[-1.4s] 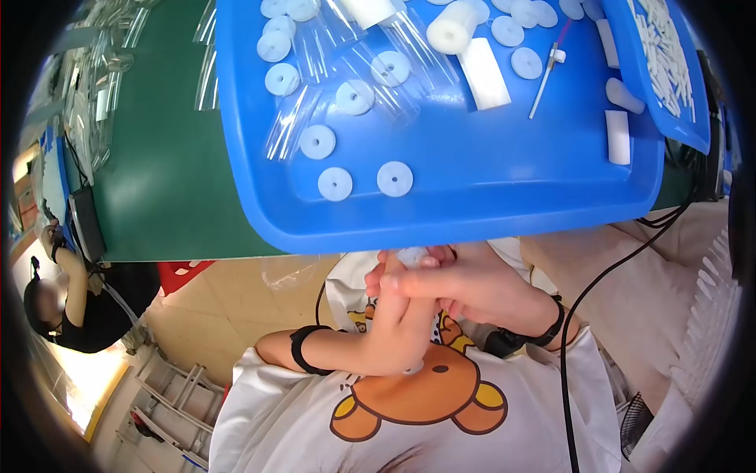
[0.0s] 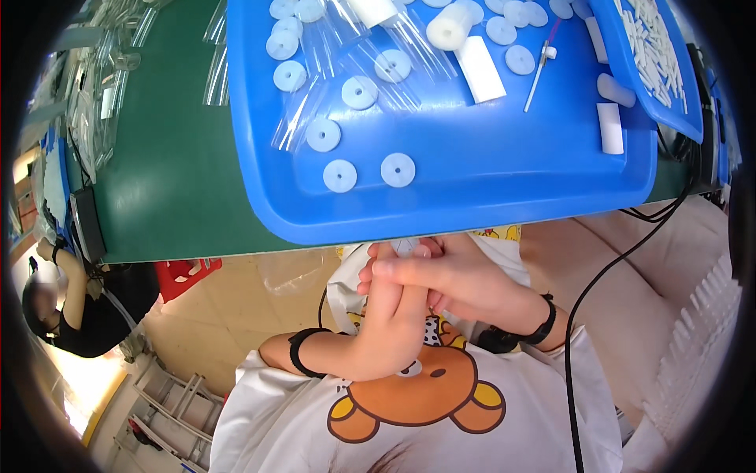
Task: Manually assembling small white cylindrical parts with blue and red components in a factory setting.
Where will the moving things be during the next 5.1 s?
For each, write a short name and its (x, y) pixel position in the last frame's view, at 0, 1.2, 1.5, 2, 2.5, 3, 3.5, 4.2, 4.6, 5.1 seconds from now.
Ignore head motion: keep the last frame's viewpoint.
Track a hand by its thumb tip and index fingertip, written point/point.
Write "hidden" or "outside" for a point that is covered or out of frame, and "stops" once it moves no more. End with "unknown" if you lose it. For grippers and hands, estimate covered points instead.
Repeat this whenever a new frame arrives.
white cylinder assembly with clear tube and pin: (405, 248) (399, 360) (406, 344) (408, 359) (413, 362) (394, 350) (398, 343) (394, 347) (394, 338) (391, 339)
left hand: (421, 256)/(426, 248) (387, 376)/(439, 328) (406, 362)/(424, 305) (403, 385)/(429, 329) (407, 409)/(408, 322) (416, 367)/(383, 313) (429, 350)/(391, 317) (422, 351)/(388, 325) (418, 346)/(384, 314) (410, 346)/(380, 309)
right hand: (383, 267)/(374, 244) (392, 387)/(404, 330) (398, 372)/(412, 316) (396, 382)/(425, 334) (418, 385)/(434, 321) (444, 330)/(428, 323) (447, 310)/(435, 305) (443, 336)/(434, 326) (447, 318)/(431, 316) (431, 333)/(429, 314)

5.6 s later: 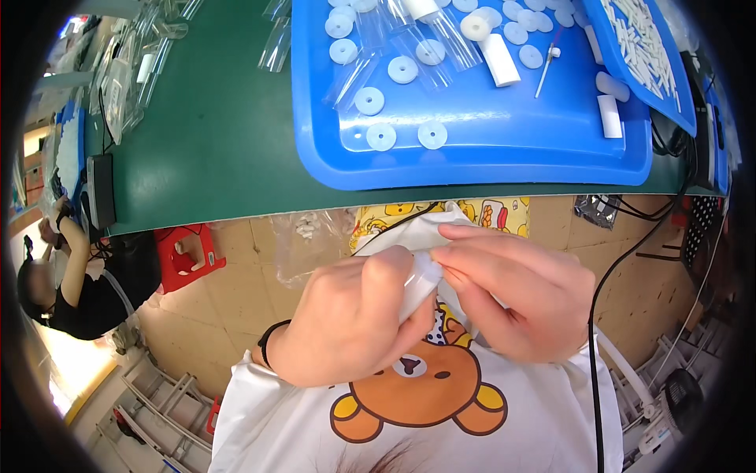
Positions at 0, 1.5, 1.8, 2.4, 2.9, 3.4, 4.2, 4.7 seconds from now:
white cylinder assembly with clear tube and pin: (419, 284) (423, 290) (417, 288) (418, 254) (436, 272) (278, 264) (183, 124) (183, 124)
thin pin with red wires: (549, 64) (549, 64) (549, 64) (549, 64) (549, 64) (549, 64) (563, 66) (572, 68)
left hand: (425, 297)/(408, 263) (436, 327)/(446, 283) (448, 320)/(422, 282) (400, 286)/(412, 207) (423, 295)/(419, 255) (263, 262)/(272, 212) (285, 130)/(284, 113) (284, 131)/(287, 118)
right hand: (459, 272)/(446, 252) (417, 328)/(439, 269) (427, 324)/(434, 265) (451, 301)/(470, 254) (470, 278)/(478, 257) (395, 295)/(392, 261) (555, 78)/(558, 57) (570, 93)/(579, 83)

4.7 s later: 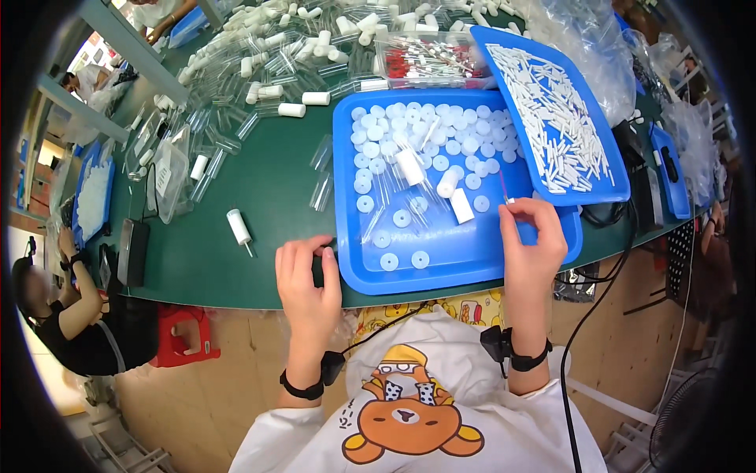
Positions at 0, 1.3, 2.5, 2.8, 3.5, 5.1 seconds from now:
thin pin with red wires: (508, 197) hidden hidden hidden (602, 224) hidden
blue tray of white sleeves: (553, 116) (553, 116) (553, 116) (553, 116) (558, 120) (564, 130)
left hand: (323, 251)/(325, 242) (341, 260)/(331, 248) stops
right hand: (508, 215)/(514, 207) (334, 24)/(342, 24) (519, 63)/(524, 66) (567, 101)/(571, 102) (596, 192)/(578, 201) (615, 194)/(620, 209)

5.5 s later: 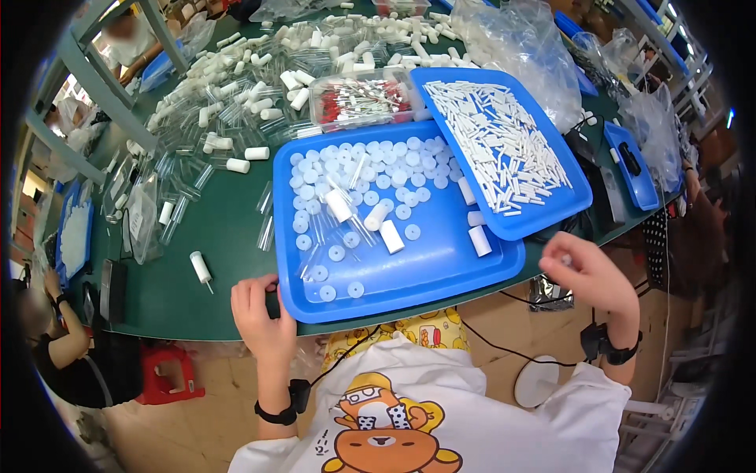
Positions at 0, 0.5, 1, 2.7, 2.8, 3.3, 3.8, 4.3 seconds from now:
translucent round cap: hidden hidden (423, 211) (361, 256) (361, 256) (370, 266) (375, 272) (376, 271)
left hand: (282, 291)/(274, 284) (282, 290)/(275, 283) (263, 301)/(242, 273) (356, 268)/(367, 241) (357, 269)/(368, 241) (361, 276)/(375, 255) (371, 290)/(377, 259) (372, 286)/(377, 256)
right hand: (540, 269)/(546, 264) (425, 216)/(422, 197) (425, 227)/(426, 208) (415, 270)/(396, 261) (415, 271)/(395, 264) (415, 281)/(391, 275) (408, 282)/(386, 274) (396, 283)/(394, 263)

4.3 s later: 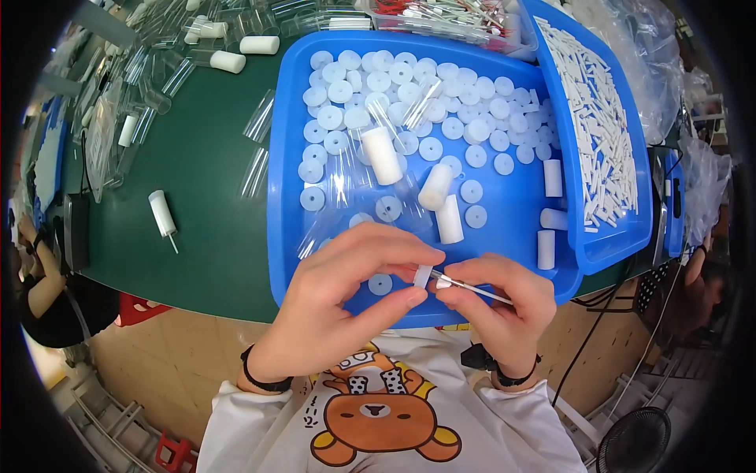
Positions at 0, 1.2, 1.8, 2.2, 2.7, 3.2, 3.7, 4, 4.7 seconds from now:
thin pin with red wires: (458, 284) (438, 288) (434, 272) (433, 283) (433, 285) (434, 294) (435, 299) (427, 297) (217, 206)
translucent round cap: (422, 277) (421, 291) (403, 270) (401, 286) (400, 294) (410, 302) (414, 306) (412, 301) (212, 229)
small white sleeve: hidden hidden (591, 217) (560, 259) (490, 287) (468, 296) (466, 303) (382, 270) (221, 192)
left hand: (411, 296)/(429, 256) (417, 311)/(425, 272) (399, 290)/(406, 247) (400, 301)/(409, 268) (398, 314)/(402, 276) (405, 317)/(419, 287) (411, 318)/(422, 294) (407, 314)/(421, 291) (214, 235)/(199, 219)
right hand: (443, 294)/(449, 268) (429, 300)/(441, 279) (600, 226)/(604, 213) (569, 266)/(582, 255) (503, 295)/(514, 286) (474, 301)/(486, 289) (449, 305)/(460, 296) (442, 312)/(448, 291) (438, 280)/(444, 264)

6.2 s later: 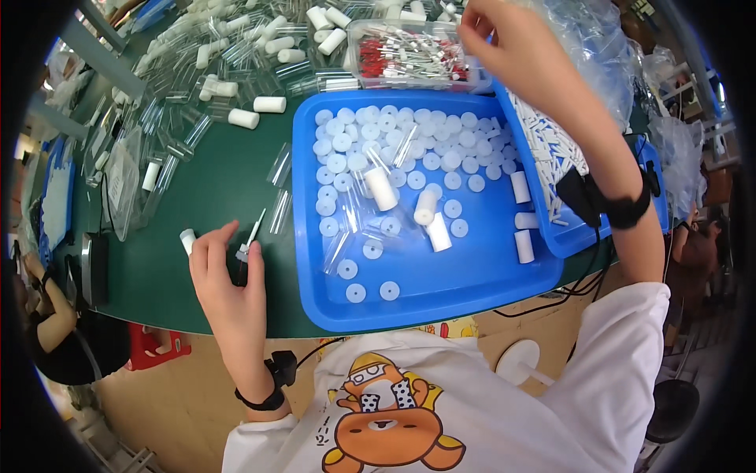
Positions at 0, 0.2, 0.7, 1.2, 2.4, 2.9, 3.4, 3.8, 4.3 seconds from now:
thin pin with red wires: (459, 28) (451, 174) (460, 225) stops
small blue tray: (651, 166) (651, 166) (651, 166) (647, 186) (655, 118) (656, 118) (647, 92) (647, 74) (627, 51)
black strap-like object: (650, 179) (650, 179) (649, 178) (649, 177) (656, 107) (653, 106) (623, 76) (625, 71) (608, 66)
left hand: (245, 247)/(233, 229) (256, 245)/(245, 228) (245, 246)/(242, 241) (237, 239)/(231, 235) (228, 245)/(219, 240) (249, 257)/(227, 244) (242, 267)/(234, 247) (249, 265)/(234, 248) (248, 266)/(244, 248)
right hand: (462, 41)/(471, 39) (477, 188)/(485, 181) (644, 170)/(648, 180) (653, 224)/(646, 230) (660, 133)/(654, 132) (657, 129)/(651, 132) (639, 101)/(637, 110) (640, 92)/(638, 99) (628, 84)/(633, 85)

